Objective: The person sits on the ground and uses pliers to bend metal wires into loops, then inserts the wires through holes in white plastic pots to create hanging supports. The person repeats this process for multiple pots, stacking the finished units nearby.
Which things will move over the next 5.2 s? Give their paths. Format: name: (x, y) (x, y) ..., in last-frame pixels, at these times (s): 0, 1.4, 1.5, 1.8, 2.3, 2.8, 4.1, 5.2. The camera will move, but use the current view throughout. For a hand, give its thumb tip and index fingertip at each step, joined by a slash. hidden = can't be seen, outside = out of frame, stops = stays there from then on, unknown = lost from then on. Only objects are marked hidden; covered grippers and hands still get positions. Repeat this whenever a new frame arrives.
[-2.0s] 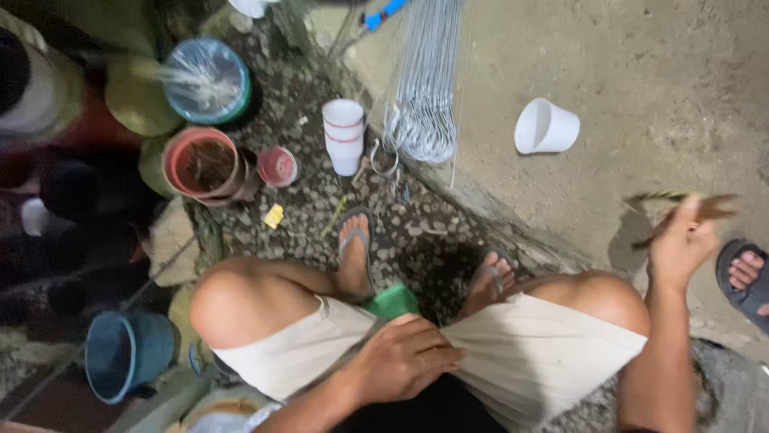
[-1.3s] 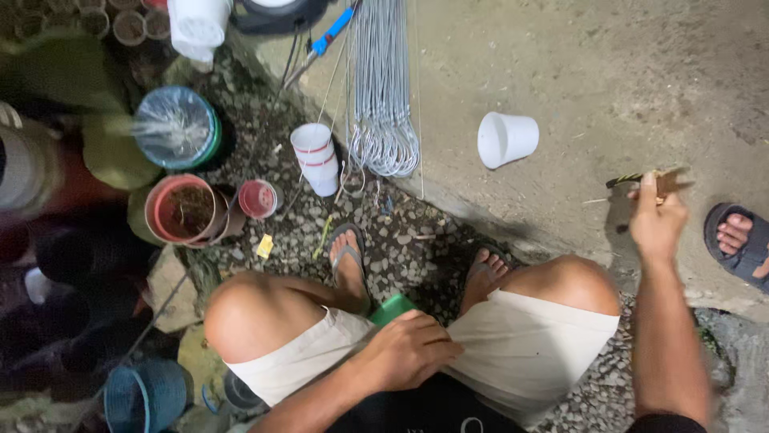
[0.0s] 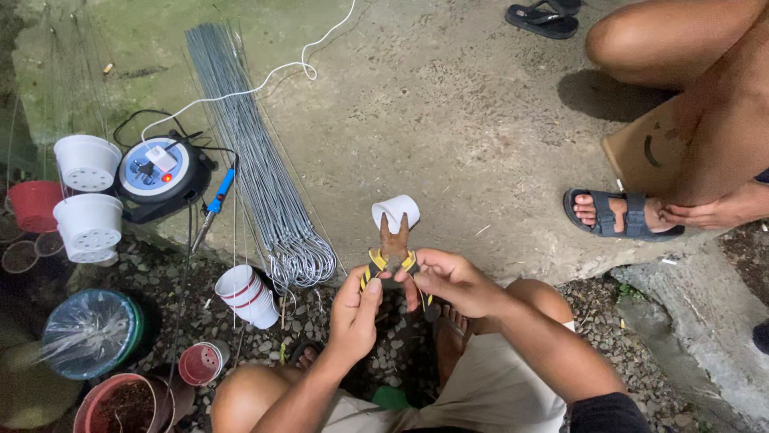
yellow and black pliers: (393, 256) (558, 231) (579, 229) (628, 268) (538, 324) (564, 365) (606, 419) (399, 275)
left hand: (375, 284)/(386, 275) (440, 301)/(444, 289) (443, 306)/(448, 294) (456, 306)/(462, 285) (465, 324)/(474, 275) (482, 324)/(492, 282) (492, 352)/(492, 331) (376, 340)/(370, 308)
right hand: (417, 280)/(400, 280) (534, 232)/(530, 232) (550, 231)/(539, 231) (552, 281)/(541, 266) (497, 353)/(497, 317) (506, 411)/(503, 373) (511, 402)/(512, 383) (413, 289)/(406, 306)

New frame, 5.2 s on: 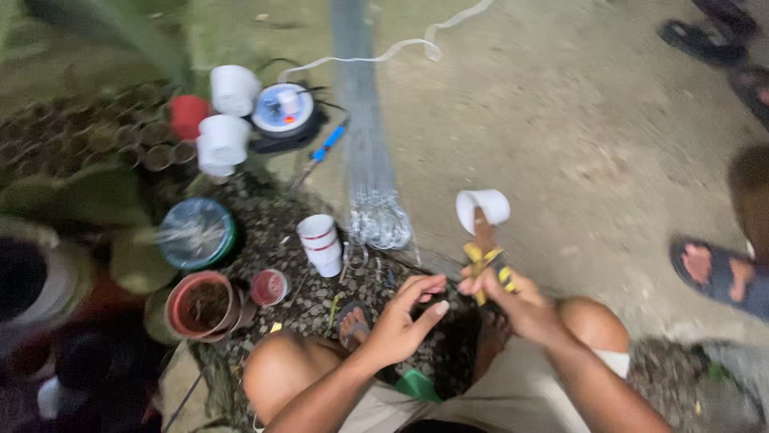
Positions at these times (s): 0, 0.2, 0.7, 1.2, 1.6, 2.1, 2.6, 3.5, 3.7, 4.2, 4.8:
yellow and black pliers: (487, 255) (484, 185) (491, 192) (567, 203) (559, 204) (565, 219) stops
three-strand metal wire hanger: hidden hidden (408, 157) (341, 180) (341, 161) (351, 157) (407, 169) (421, 164) (426, 165) (414, 164) (424, 164)
left hand: (442, 310)/(443, 280) (400, 253)/(391, 219) (188, 27)/outside (359, 229)/(326, 200) (344, 209)/(349, 203) (365, 205)/(373, 202) (376, 235)/(373, 234) (359, 217)/(363, 212) (360, 220)/(365, 213) (363, 206)/(362, 191) (372, 209)/(372, 193)
right hand: (490, 277)/(476, 291) (479, 205)/(467, 207) (491, 209)/(487, 202) (549, 211)/(574, 209) (535, 217)/(555, 177) (511, 198)/(525, 188) (421, 263)/(429, 251) (439, 246)/(430, 244) (439, 252)/(431, 250) (429, 231)/(421, 228) (431, 233)/(422, 231)

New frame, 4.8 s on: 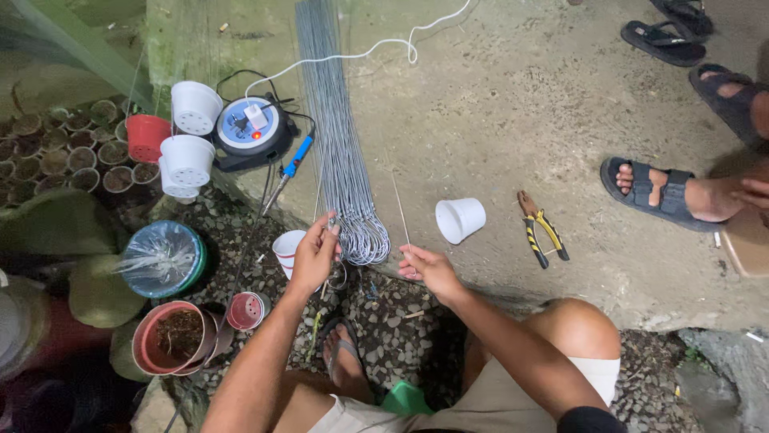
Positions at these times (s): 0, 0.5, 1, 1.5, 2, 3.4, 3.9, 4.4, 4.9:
small white plastic pot: (460, 220) (460, 220) (460, 220) (460, 220) (460, 220) (460, 213) (458, 277) (435, 351) (430, 360)
three-strand metal wire hanger: (392, 174) (417, 185) (416, 198) (418, 200) (400, 205) (408, 227) (409, 228) (416, 246) (416, 252)
left hand: (339, 228)/(338, 209) (345, 231)/(350, 223) (326, 226)/(311, 218) (316, 227)/(323, 231) (395, 277)/(398, 272) (420, 326)/(428, 314) (420, 331)/(427, 329) (426, 330)/(426, 324) (424, 336)/(427, 335)
right hand: (403, 248)/(395, 245) (432, 268)/(421, 266) (432, 259)/(420, 258) (432, 259)/(421, 259) (457, 293)/(450, 291) (471, 234)/(471, 193) (460, 290)/(478, 233) (438, 370)/(447, 320) (431, 377)/(443, 333)

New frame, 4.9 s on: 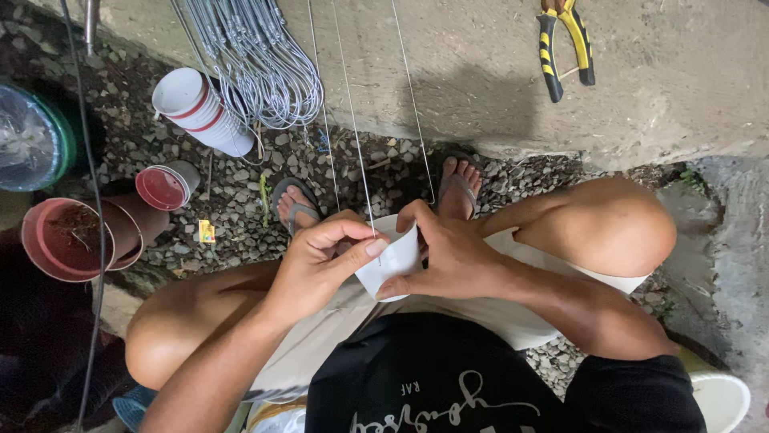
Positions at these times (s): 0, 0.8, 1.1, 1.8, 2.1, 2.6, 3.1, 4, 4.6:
yellow and black pliers: (561, 34) (561, 34) (561, 34) (561, 34) (561, 34) (562, 32) (582, 24) (412, 257) (407, 257)
small white plastic pot: (389, 259) (386, 267) (389, 279) (394, 308) (382, 311) (388, 297) (385, 297) (372, 297) (372, 298)
three-strand metal wire hanger: (352, 114) (347, 118) (353, 139) (362, 168) (354, 155) (356, 150) (355, 161) stops
left hand: (376, 247)/(379, 243) (370, 248)/(373, 244) (373, 268)/(376, 258) (375, 299)/(378, 287) (373, 307)/(374, 292) (379, 295)/(367, 286) (373, 297)/(363, 286) (368, 291)/(357, 279) (367, 295)/(358, 281)
right hand: (387, 296)/(405, 225) (391, 301)/(410, 241) (400, 307)/(413, 256) (404, 324)/(411, 283) (409, 329)/(400, 268) (539, 55)/(596, 17) (567, 36)/(605, 7) (450, 272)/(421, 259) (451, 265)/(411, 255)

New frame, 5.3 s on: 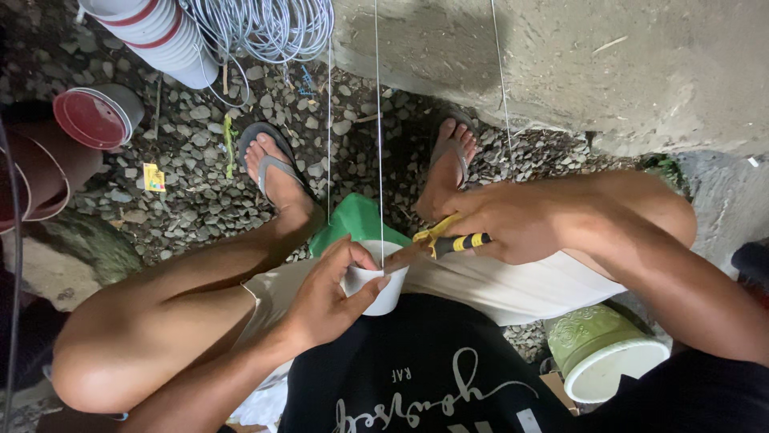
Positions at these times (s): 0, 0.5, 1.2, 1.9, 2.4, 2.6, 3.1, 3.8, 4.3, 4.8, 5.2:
yellow and black pliers: (433, 245) (432, 244) (435, 247) (435, 246) (440, 246) (444, 242) (452, 249) (453, 260) (453, 259) (450, 263) (449, 266)
small white plastic pot: (376, 280) (376, 278) (376, 279) (377, 280) (382, 277) (383, 274) (392, 279) (395, 284) stops
left hand: (380, 284)/(370, 268) (382, 284)/(370, 268) (383, 281)/(384, 255) (386, 280)/(390, 248) (385, 263)/(390, 259) (388, 263)/(391, 260) (395, 270)/(397, 264) (398, 279)/(398, 275) (397, 279)/(396, 277) stops
right hand: (478, 253)/(429, 238) (474, 254)/(432, 242) (474, 260)/(434, 251) (461, 267)/(425, 254) (466, 269)/(430, 254) (466, 271)/(431, 254) (473, 277)/(443, 260) (471, 288)/(454, 271) (464, 283)/(453, 269) (468, 286)/(447, 272) (478, 286)/(456, 273)

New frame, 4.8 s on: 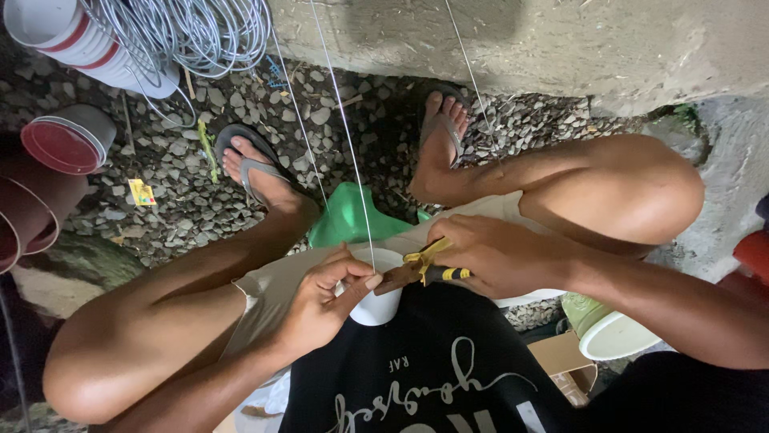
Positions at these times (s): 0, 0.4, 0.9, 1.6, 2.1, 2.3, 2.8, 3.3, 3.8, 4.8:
yellow and black pliers: (422, 267) (424, 269) (424, 272) (420, 275) (419, 274) (418, 276) (490, 217) outside (600, 52) (600, 52)
small white plastic pot: (374, 290) (374, 290) (374, 291) (372, 295) (371, 294) (372, 296) (378, 309) (370, 318) (365, 332) (393, 319)
three-strand metal wire hanger: (347, 132) (349, 132) (342, 138) (344, 139) (345, 137) (343, 139) (324, 150) (300, 114) (287, 108) (355, 152)
left hand: (375, 285)/(375, 281) (376, 286)/(373, 283) (375, 288)/(374, 286) (374, 291)/(376, 288) (374, 289)/(374, 288) (372, 291)/(373, 288) (374, 311)/(374, 305) (365, 309)/(338, 249) (377, 330)/(379, 295) (351, 306)/(354, 305)
right hand: (449, 282)/(427, 269) (460, 280)/(437, 269) (445, 287)/(431, 274) (450, 284)/(436, 272) (446, 282)/(446, 267) (449, 278)/(451, 266) (499, 213)/(481, 181) (548, 20)/outside (481, 134)/(524, 102) (407, 285)/(407, 283)

